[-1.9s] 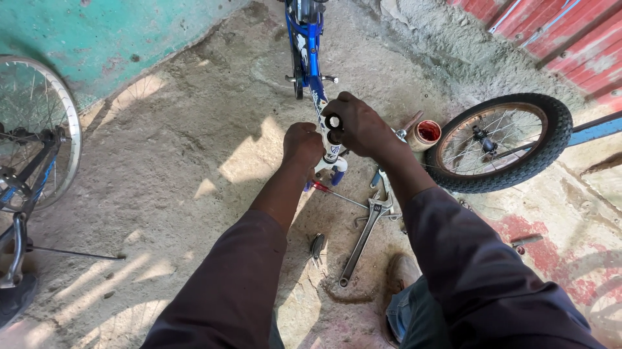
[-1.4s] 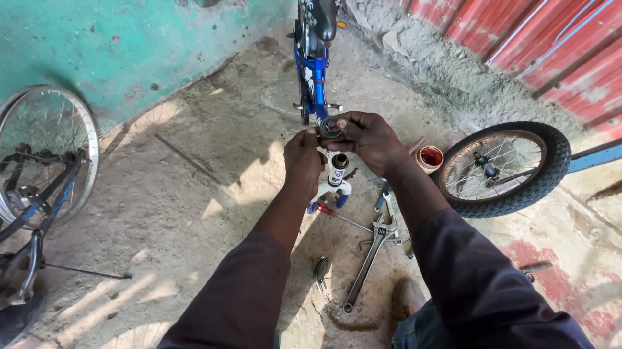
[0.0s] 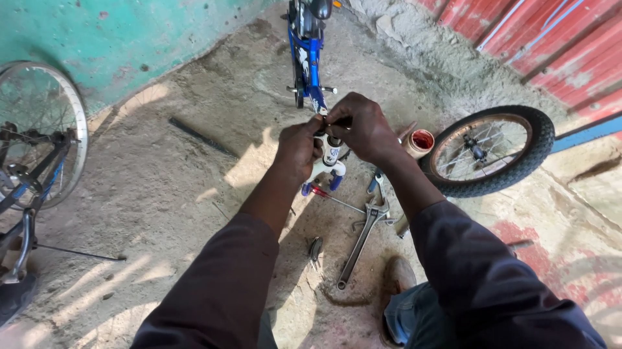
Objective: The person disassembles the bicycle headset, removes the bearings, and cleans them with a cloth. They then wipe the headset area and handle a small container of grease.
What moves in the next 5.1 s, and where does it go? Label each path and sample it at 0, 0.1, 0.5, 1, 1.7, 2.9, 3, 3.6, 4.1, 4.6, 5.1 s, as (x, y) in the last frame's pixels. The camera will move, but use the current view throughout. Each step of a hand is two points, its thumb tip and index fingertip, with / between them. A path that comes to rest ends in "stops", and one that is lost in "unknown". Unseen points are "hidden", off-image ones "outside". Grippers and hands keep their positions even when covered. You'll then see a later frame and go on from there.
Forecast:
black headset bearing rings: (326, 123) (325, 125) (347, 132) (432, 188) (461, 229) hidden hidden (370, 135) (359, 128) (347, 121) (346, 108)
dirty white cloth: hidden hidden hidden (564, 322) (564, 322) (466, 229) (474, 190) (414, 150) (374, 140) (359, 136) (358, 126)
left hand: (317, 114)/(322, 127) (316, 115)/(321, 127) (345, 125)/(346, 137) (430, 183)/(426, 191) (463, 226)/(455, 230) (458, 191)/(455, 198) (436, 157)/(435, 165) (373, 130)/(369, 139) (356, 128)/(355, 136) (347, 124)/(345, 133) (341, 107)/(342, 116)
right hand: (333, 131)/(328, 121) (331, 130)/(329, 120) (374, 153)/(372, 140) (471, 203)/(465, 199) (473, 257)/(474, 258) (491, 201)/(506, 198) (516, 163)/(531, 162) (437, 108)/(425, 122) (376, 135)/(372, 135) (363, 129)/(358, 131) (367, 116)/(361, 117)

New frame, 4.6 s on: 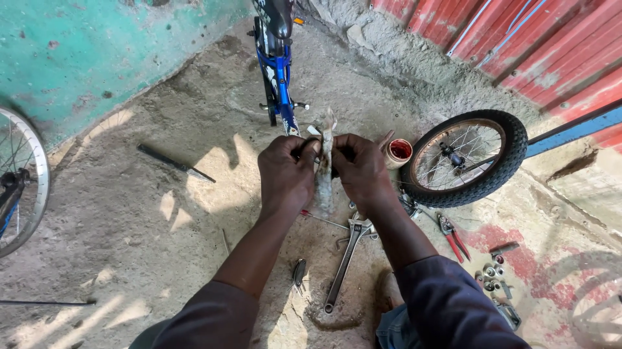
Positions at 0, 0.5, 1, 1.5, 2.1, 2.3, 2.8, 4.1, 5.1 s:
black headset bearing rings: (316, 144) (314, 132) (313, 140) (309, 135) (306, 135) (304, 137) (301, 132) (314, 126) (322, 128)
dirty white cloth: (326, 165) (322, 157) (328, 177) (323, 169) (319, 171) (314, 179) (313, 164) (320, 153) (332, 128)
left hand: (316, 148)/(315, 157) (309, 131)/(311, 140) (315, 146)/(309, 148) (321, 140)/(313, 145) (316, 144)/(311, 143) (308, 142)/(302, 146) (307, 135)/(305, 145) (313, 132)/(321, 135) (314, 134)/(320, 128)
right hand: (333, 152)/(329, 154) (334, 140)/(329, 141) (329, 147)/(326, 154) (332, 139)/(329, 151) (330, 133)/(328, 150) (322, 138)/(317, 153) (329, 130)/(318, 149) (324, 132)/(314, 130) (324, 136)/(332, 140)

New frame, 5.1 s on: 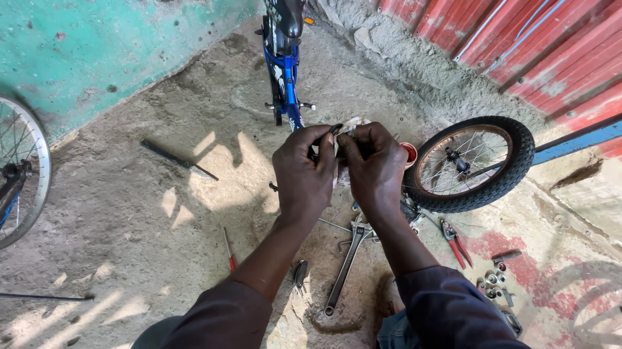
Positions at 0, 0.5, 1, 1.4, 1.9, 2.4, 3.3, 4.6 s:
black headset bearing rings: (334, 130) (330, 142) (345, 133) (343, 132) (338, 132) (333, 131) (329, 126) (334, 125)
dirty white cloth: (348, 131) (343, 134) (338, 172) (340, 174) (347, 141) (356, 151) (333, 157) (335, 162)
left hand: (327, 136)/(332, 131) (323, 138)/(331, 142) (329, 140)/(335, 138) (339, 141)/(345, 131) (328, 150)/(332, 146) (323, 133)/(327, 124) (327, 136)/(328, 127) (329, 137)/(335, 126)
right hand: (336, 138)/(344, 142) (337, 149)/(334, 149) (354, 140)/(357, 140) (347, 140)/(349, 142) (341, 144)/(336, 139) (373, 118)/(378, 115) (346, 137)/(343, 126) (345, 134)/(346, 132)

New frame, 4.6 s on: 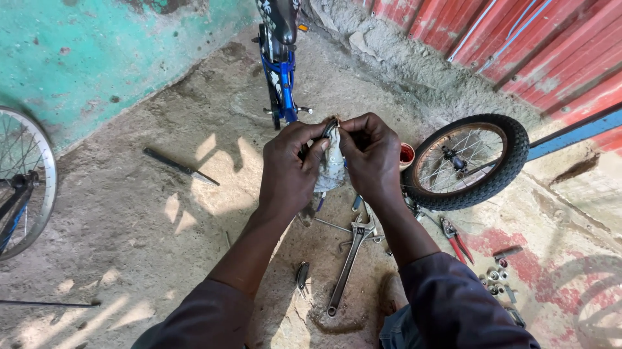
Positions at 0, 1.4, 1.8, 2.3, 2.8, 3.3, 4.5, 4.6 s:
black headset bearing rings: (329, 127) (329, 130) (330, 129) (331, 129) (348, 124) (334, 127) (320, 133) (324, 131)
dirty white cloth: (331, 163) (333, 175) (331, 180) (330, 174) (331, 169) (333, 168) (333, 167) (338, 171)
left hand: (324, 138)/(330, 128) (320, 135)/(327, 125) (319, 136)/(329, 135) (329, 141)/(333, 130) (293, 119)/(310, 134) (328, 134)/(331, 129) (310, 131)/(320, 125) (311, 131)/(321, 124)
right hand: (341, 135)/(342, 133) (341, 131)/(339, 127) (329, 139)/(327, 134) (340, 131)/(343, 127) (352, 122)/(357, 119) (347, 128)/(346, 125) (341, 125)/(339, 119) (354, 117)/(354, 109)

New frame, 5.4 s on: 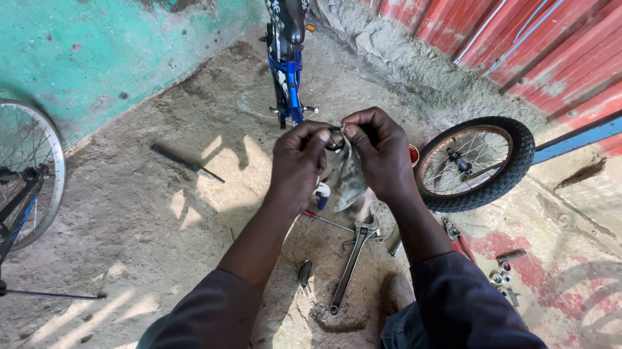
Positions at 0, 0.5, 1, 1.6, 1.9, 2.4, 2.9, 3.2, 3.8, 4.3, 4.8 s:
black headset bearing rings: (334, 139) (331, 122) (324, 128) (327, 133) (331, 133) (336, 143) (333, 146) (331, 135) (330, 130) (329, 134) (321, 131)
dirty white cloth: (351, 176) (341, 173) (337, 178) (343, 177) (345, 177) (346, 181) (345, 180) (339, 175) (355, 175) (346, 172) (340, 196)
left hand: (322, 134)/(332, 130) (319, 124)/(324, 115) (313, 121)/(316, 117) (312, 124)/(328, 118) (319, 127)/(333, 119) (327, 135)/(340, 133) (327, 135)/(340, 132) (321, 132)/(334, 121) (321, 129)/(338, 114) (323, 133)/(336, 124) (321, 133)/(324, 119)
right hand: (347, 129)/(345, 124) (354, 125)/(349, 118) (343, 133)/(335, 126) (343, 133)/(342, 124) (341, 134)/(341, 125) (341, 136)/(345, 132) (342, 129)/(346, 128) (349, 129)/(352, 133) (343, 133)/(347, 124) (335, 141)/(333, 137) (325, 147)/(324, 145)

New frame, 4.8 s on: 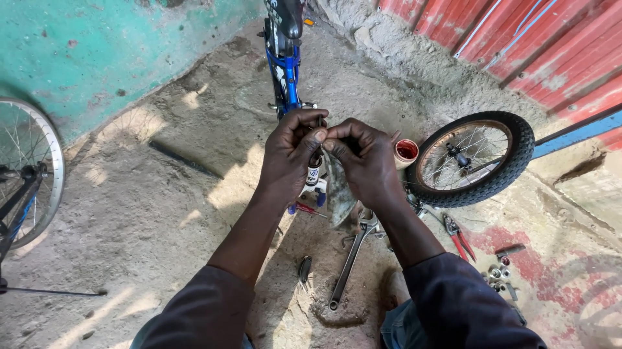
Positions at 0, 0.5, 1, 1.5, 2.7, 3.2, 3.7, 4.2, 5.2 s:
black headset bearing rings: (320, 126) (322, 123) (319, 126) (321, 128) hidden (327, 128) (317, 124) (329, 136) (301, 120)
dirty white cloth: (339, 192) (350, 160) (355, 150) (331, 112) (334, 202) (345, 184) (364, 165) (338, 176) (346, 150)
left hand: (319, 128)/(323, 114) (310, 117)/(329, 104) (308, 118)/(324, 109) (308, 123)/(325, 125) (332, 130)/(334, 120) (336, 133)/(337, 110) (303, 116)/(326, 104) (322, 127)/(337, 117) (275, 112)/(308, 105)
right hand: (323, 142)/(323, 140) (368, 115)/(369, 92) (363, 118)/(369, 120) (337, 133)/(332, 121) (334, 143)/(326, 135) (354, 133)/(345, 129) (381, 113)/(365, 108) (335, 133)/(336, 119) (319, 151)/(324, 129)

